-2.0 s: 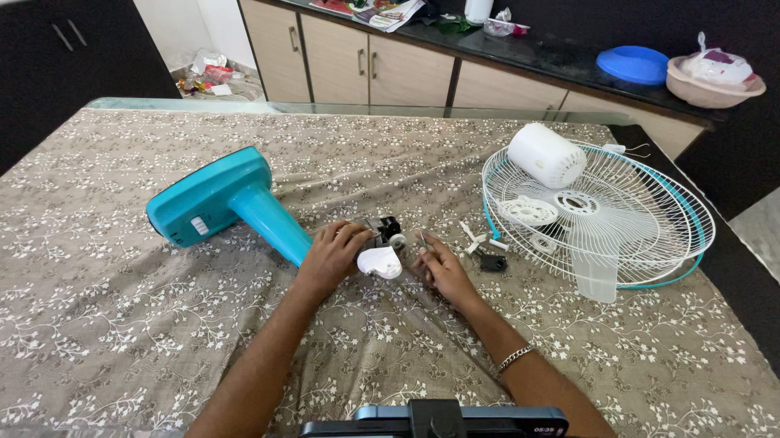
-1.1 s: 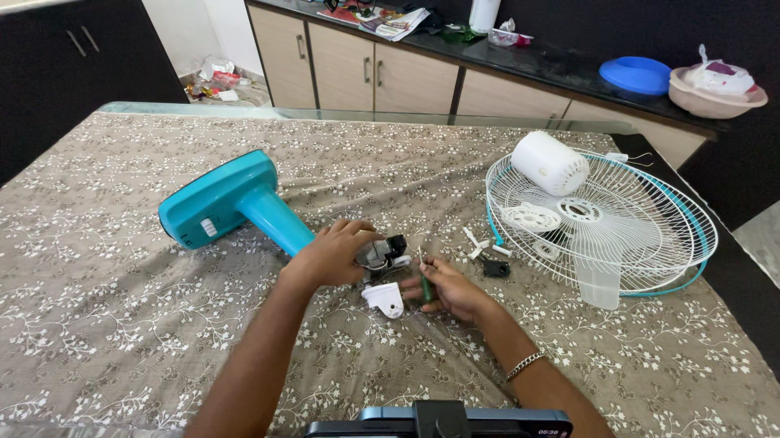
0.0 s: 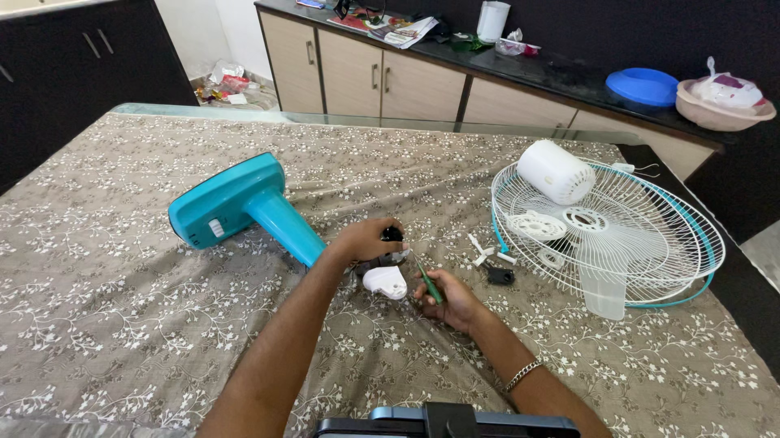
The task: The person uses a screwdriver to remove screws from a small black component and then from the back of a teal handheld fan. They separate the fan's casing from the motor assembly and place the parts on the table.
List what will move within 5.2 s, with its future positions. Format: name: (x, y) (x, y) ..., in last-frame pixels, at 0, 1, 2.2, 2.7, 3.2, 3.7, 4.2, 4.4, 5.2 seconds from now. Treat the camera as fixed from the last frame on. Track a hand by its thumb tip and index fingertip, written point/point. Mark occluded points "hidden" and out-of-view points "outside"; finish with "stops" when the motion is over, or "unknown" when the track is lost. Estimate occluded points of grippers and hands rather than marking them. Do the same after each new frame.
green-handled screwdriver: (429, 283) (424, 289) (415, 268) (443, 259) (427, 268) (418, 264) (420, 266) (425, 267) (428, 271)
right hand: (434, 272)/(416, 279) (425, 274)/(411, 282) (423, 274)/(418, 272) (433, 262)/(443, 262) (430, 268)/(419, 261) (426, 272)/(411, 273) (428, 267)/(426, 274) (427, 267)/(429, 272) (423, 274)/(427, 268)

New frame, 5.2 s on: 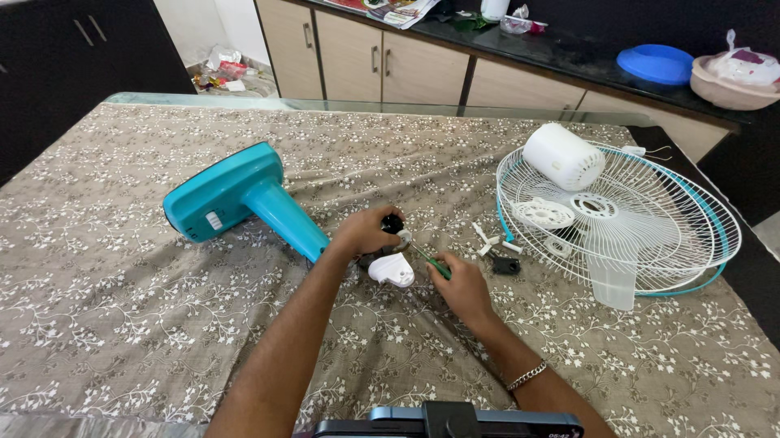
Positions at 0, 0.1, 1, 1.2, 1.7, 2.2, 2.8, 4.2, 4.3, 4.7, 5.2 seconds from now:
right hand: (429, 265)/(433, 260) (430, 266)/(435, 263) (431, 265)/(435, 262) (428, 265)/(440, 267) (429, 266)/(436, 259) (434, 264)/(439, 249) (431, 267)/(432, 260) (429, 260)/(438, 255) (438, 256)/(445, 257) (428, 254)/(430, 259) (418, 250)/(420, 266)

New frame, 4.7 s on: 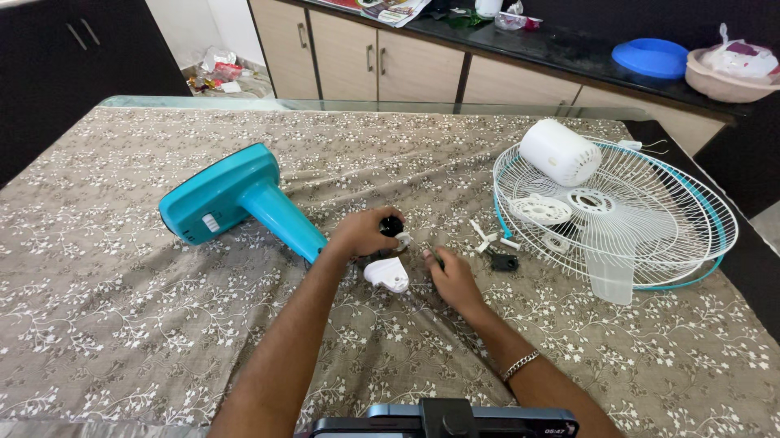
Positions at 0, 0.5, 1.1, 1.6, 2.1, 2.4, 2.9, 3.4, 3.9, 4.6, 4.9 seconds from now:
green-handled screwdriver: (438, 259) (428, 250) (426, 249) (422, 250) (422, 249) (424, 248) (422, 250) (440, 242) (494, 229) (500, 226) (490, 228)
right hand: (425, 252)/(427, 256) (415, 248)/(417, 264) (412, 252)/(413, 255) (406, 250)/(414, 255) (410, 251)/(412, 258) (406, 251)/(414, 255) (408, 255)/(414, 253) (425, 247)/(426, 239) (479, 236)/(487, 226) (487, 221)/(494, 218) (479, 222)/(480, 217)

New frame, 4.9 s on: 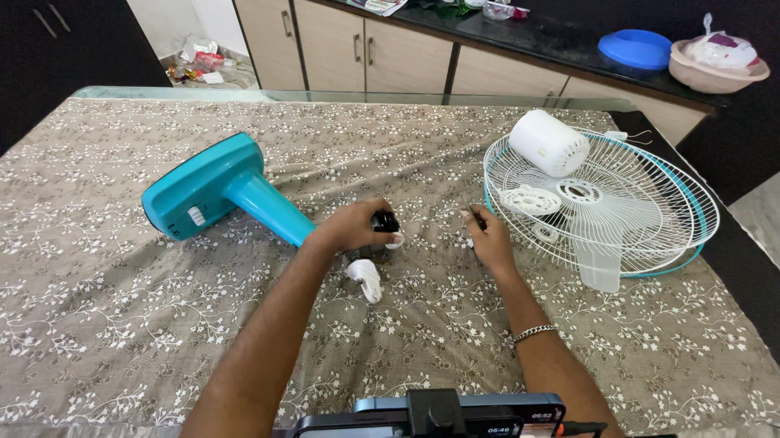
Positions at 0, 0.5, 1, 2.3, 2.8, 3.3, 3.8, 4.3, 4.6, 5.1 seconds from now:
green-handled screwdriver: (478, 219) (423, 241) (414, 259) (397, 256) (407, 255) (415, 255) (408, 251) (404, 252) (412, 253) (418, 256)
fan motor assembly with white bracket: (374, 240) (369, 251) stops
left hand: (396, 243)/(389, 216) (376, 273)/(393, 234) (378, 264)/(378, 236) (384, 263)/(382, 237) (386, 258)/(387, 231) (389, 259)/(390, 245) stops
right hand: (466, 213)/(468, 208) (420, 248)/(411, 232) (412, 253)/(404, 268) (408, 259)/(399, 272) (405, 262)/(405, 247) (407, 252)/(417, 242) (416, 245)/(419, 266) (414, 249)/(422, 269) (411, 254)/(414, 263) (409, 263)/(418, 265)

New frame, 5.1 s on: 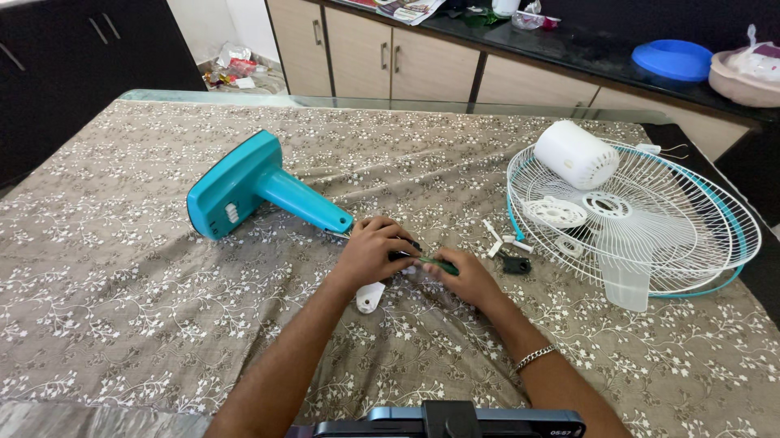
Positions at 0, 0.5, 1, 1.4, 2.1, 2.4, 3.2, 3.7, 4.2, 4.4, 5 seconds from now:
right hand: (430, 270)/(438, 272) (433, 267)/(433, 262) (427, 267)/(438, 260) (433, 259)/(438, 256) (433, 260)/(441, 256) (431, 264)/(434, 262) (439, 262)/(440, 259) stops

